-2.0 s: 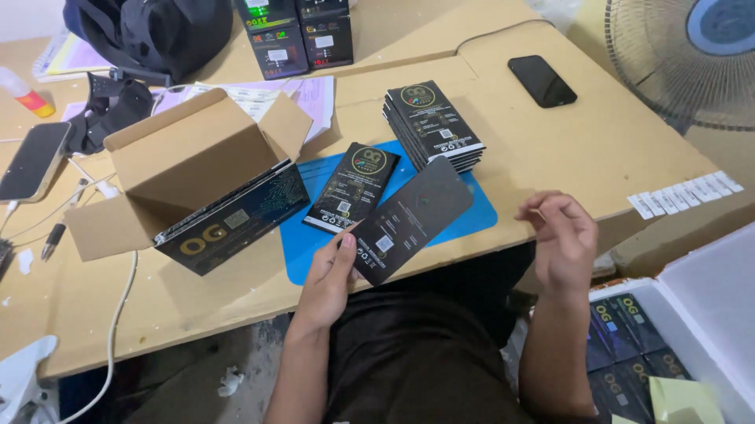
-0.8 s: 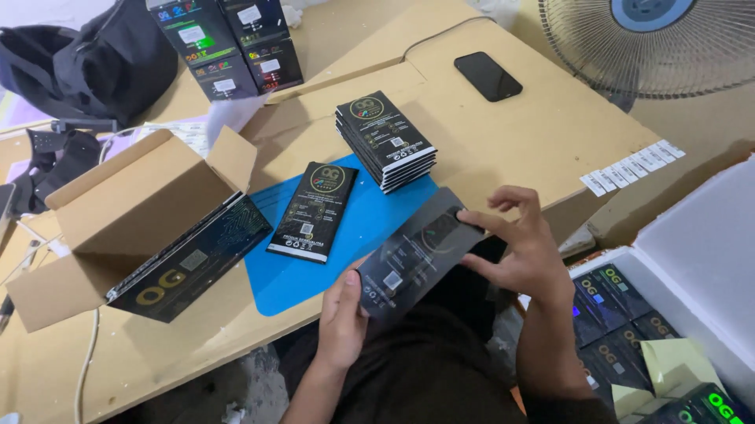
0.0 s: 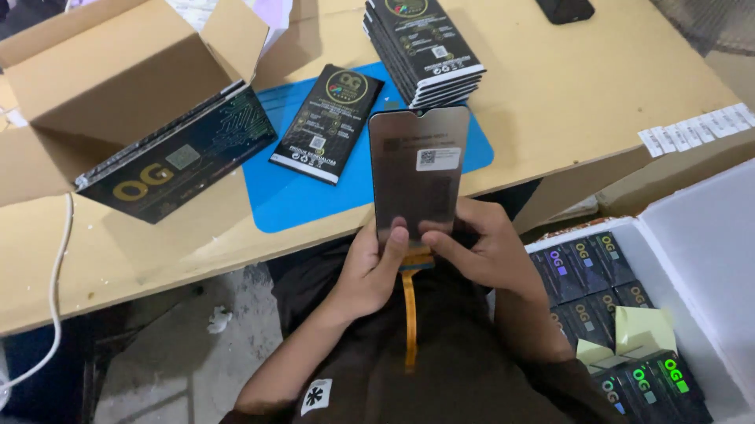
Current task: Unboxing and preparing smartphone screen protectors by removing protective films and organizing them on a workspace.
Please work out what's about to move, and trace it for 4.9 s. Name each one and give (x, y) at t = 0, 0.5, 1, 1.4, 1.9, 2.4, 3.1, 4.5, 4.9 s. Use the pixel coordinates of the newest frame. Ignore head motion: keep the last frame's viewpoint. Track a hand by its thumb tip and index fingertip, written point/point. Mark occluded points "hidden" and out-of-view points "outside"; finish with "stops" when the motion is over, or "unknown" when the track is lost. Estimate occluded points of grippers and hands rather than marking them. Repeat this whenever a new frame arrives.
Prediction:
phone screen with printed film and orange ribbon cable: (416, 179) (426, 161) (415, 155) (492, 115) (452, 138) (460, 149) (375, 191) (438, 203) (432, 192)
left hand: (399, 226)/(423, 207) (415, 244)/(439, 244) (422, 246)/(429, 231) (420, 272)/(424, 233) (454, 342)/(459, 300) (454, 311)/(459, 280) (316, 218)/(304, 214) (381, 219)/(399, 225) (367, 212)/(395, 226)
right hand: (430, 236)/(424, 220) (437, 204)/(428, 197) (425, 197)/(422, 192) (489, 157)/(483, 154) (456, 182)/(447, 176) (455, 202)/(451, 193) (446, 203)/(460, 162) (534, 181)/(535, 194) (535, 176)/(539, 198)

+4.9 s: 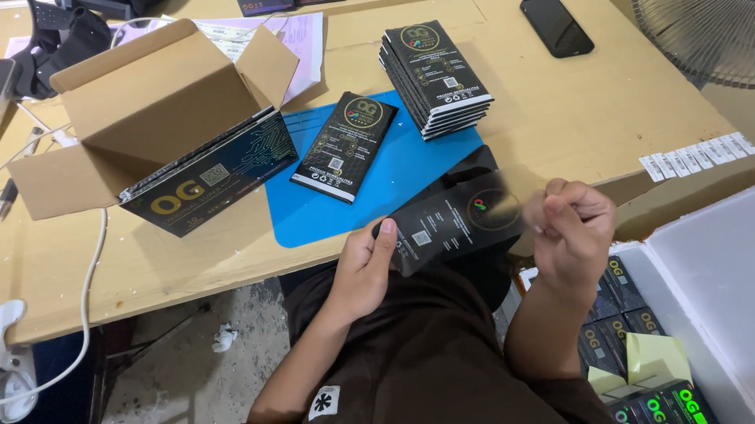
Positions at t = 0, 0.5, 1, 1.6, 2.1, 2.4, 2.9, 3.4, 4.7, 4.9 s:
phone screen with printed film and orange ribbon cable: (446, 212) (424, 187) (437, 190) (443, 219) (428, 215) (376, 206) (377, 204) (393, 191) (513, 286) (515, 272)
left hand: (383, 230)/(410, 244) (367, 226)/(398, 225) (391, 226)/(417, 197) (378, 253)/(403, 222) (347, 273)/(371, 239) (331, 251)/(350, 220) (330, 245)/(356, 222) (344, 239)/(366, 209) (464, 281)/(489, 268) (479, 295)/(502, 296)
right hand: (545, 198)/(549, 218) (529, 206)/(528, 220) (443, 227)/(430, 214) (520, 180)/(521, 161) (516, 185)/(515, 174) (445, 210)/(449, 216) (471, 193)/(474, 212) (423, 269)/(412, 248) (559, 276)/(564, 259) (535, 247)/(546, 238)

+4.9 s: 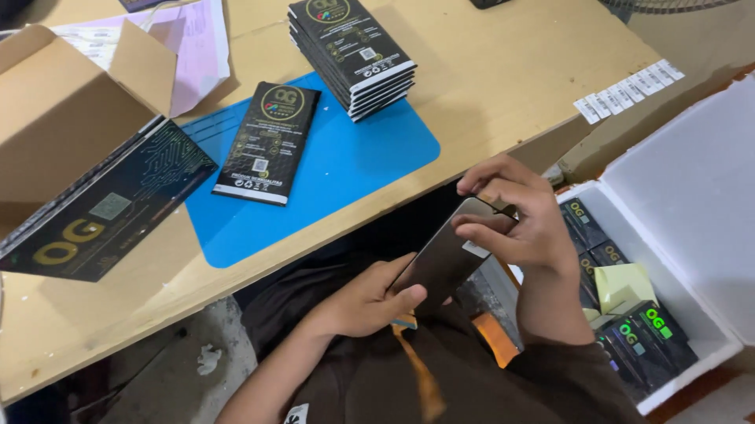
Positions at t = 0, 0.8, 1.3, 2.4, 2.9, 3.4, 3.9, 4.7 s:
phone screen with printed film and orange ribbon cable: (451, 253) (392, 211) (379, 217) (376, 230) (384, 225) (429, 237) (464, 205) (484, 139)
black OG packaging sleeve: (268, 143) (268, 143) (268, 143) (268, 143) (268, 143) (268, 143) (285, 196) (332, 246)
small white barcode sticker: hidden (589, 95) (436, 233) (396, 221) (400, 215) (454, 232) (485, 199) (513, 140)
left hand: (416, 287)/(446, 278) (384, 245)/(405, 219) (379, 248)/(399, 242) (381, 264)/(371, 289) (388, 262)/(382, 282) (367, 280)/(383, 247) (326, 207)/(257, 189) (370, 271)/(325, 192)
right hand: (465, 226)/(477, 213) (598, 93)/(608, 97) (436, 279)/(459, 246) (427, 211)/(413, 179) (387, 219)/(398, 221) (446, 241)/(449, 241) (484, 212)/(496, 181) (508, 145)/(568, 104)

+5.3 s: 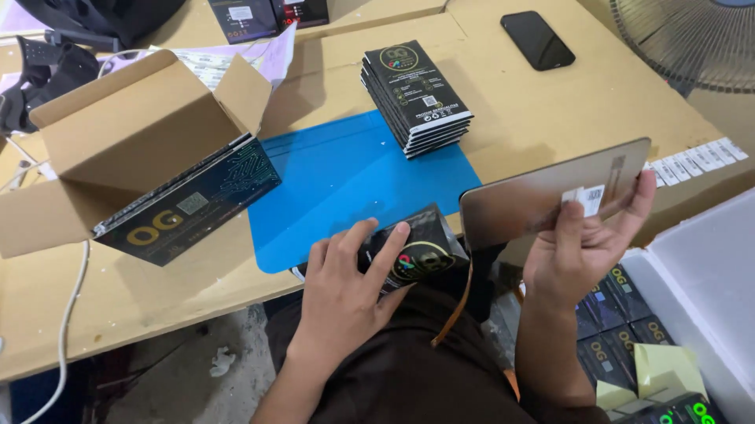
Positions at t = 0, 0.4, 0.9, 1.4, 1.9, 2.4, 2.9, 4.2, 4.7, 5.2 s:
phone screen with printed film and orange ribbon cable: (552, 194) (465, 218) hidden hidden hidden hidden hidden hidden hidden hidden
black OG packaging sleeve: (387, 254) (390, 251) (279, 258) (181, 148) (201, 159) (167, 176) (167, 176) hidden hidden hidden
black OG packaging sleeve: (416, 86) (416, 86) (416, 86) (416, 86) (416, 86) (416, 86) (413, 103) (408, 311) (377, 221) (357, 183)
phone screen with printed film: hidden hidden hidden hidden hidden hidden hidden hidden (572, 234) (601, 213)
left hand: (414, 277)/(401, 229) (428, 268)/(404, 222) (256, 267)/(282, 252) (167, 155)/(170, 121) (193, 159)/(191, 155) (280, 206)/(282, 172) (348, 211)/(334, 196) (443, 313)/(462, 286) (421, 230)/(377, 222) (348, 143)/(318, 121)
right hand: (574, 201)/(645, 177) (472, 251)/(512, 211) (455, 257)/(466, 237) (509, 211)/(518, 198) (462, 210)/(464, 203) (453, 186)/(453, 173) (453, 140)/(438, 126) (510, 308)/(485, 290) (634, 252)/(612, 255) (673, 240)/(649, 243)

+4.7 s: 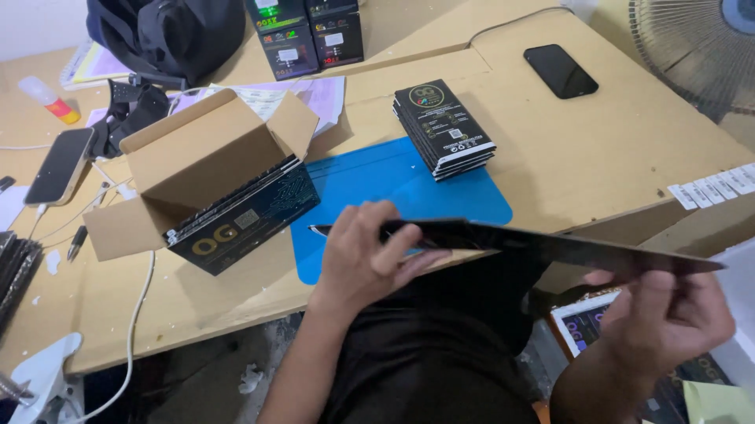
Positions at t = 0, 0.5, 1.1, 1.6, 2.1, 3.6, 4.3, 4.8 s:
black OG packaging sleeve: (407, 236) (387, 203) (352, 184) (353, 162) stops
phone screen with printed film: (596, 253) (624, 233) (541, 229) (452, 223) (406, 236) (405, 227) (433, 279) (427, 282)
left hand: (448, 246)/(408, 235) (381, 167)/(354, 148) (371, 233)/(367, 206) (357, 226)/(372, 191) (357, 243)/(361, 218) (378, 280)/(372, 245) (388, 276)/(413, 259) (381, 259)/(411, 249)
right hand: (659, 270)/(638, 274) (697, 258)/(676, 262) (606, 248)/(591, 237) (520, 225)/(510, 215) (475, 251)/(476, 243) (472, 292)/(480, 290) (498, 247)/(501, 262) (512, 230)/(509, 246)

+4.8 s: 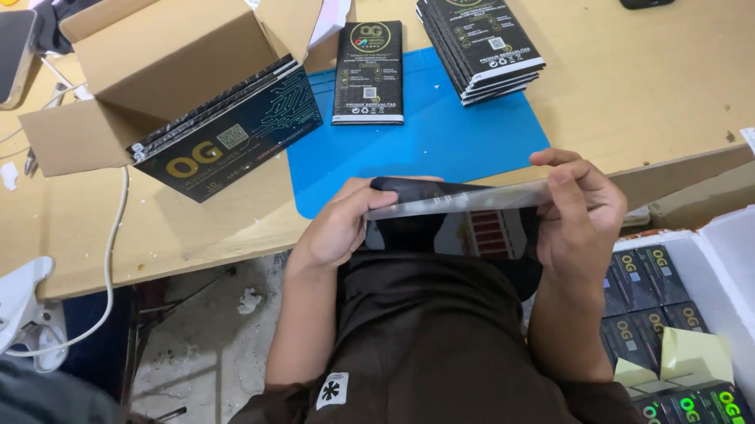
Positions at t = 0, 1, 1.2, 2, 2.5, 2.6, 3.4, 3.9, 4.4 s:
phone screen with printed film: (448, 224) (439, 160) (426, 150) (459, 144) (471, 163) (470, 170) (491, 213) (485, 231) (471, 234)
left hand: (397, 195)/(433, 185) (368, 164)/(393, 200) (364, 154)/(405, 181) (402, 193)/(431, 144) (401, 199)/(440, 161) (394, 196)/(433, 161) (474, 227)/(465, 208) (472, 245)/(459, 243) (480, 241)/(468, 238)
right hand: (557, 169)/(548, 189) (581, 150)/(572, 158) (564, 178)/(560, 193) (445, 217)/(454, 158) (557, 163)/(543, 117) (563, 172)/(553, 120) (494, 216)/(502, 222) (496, 237)/(503, 242) (476, 251)/(491, 260)

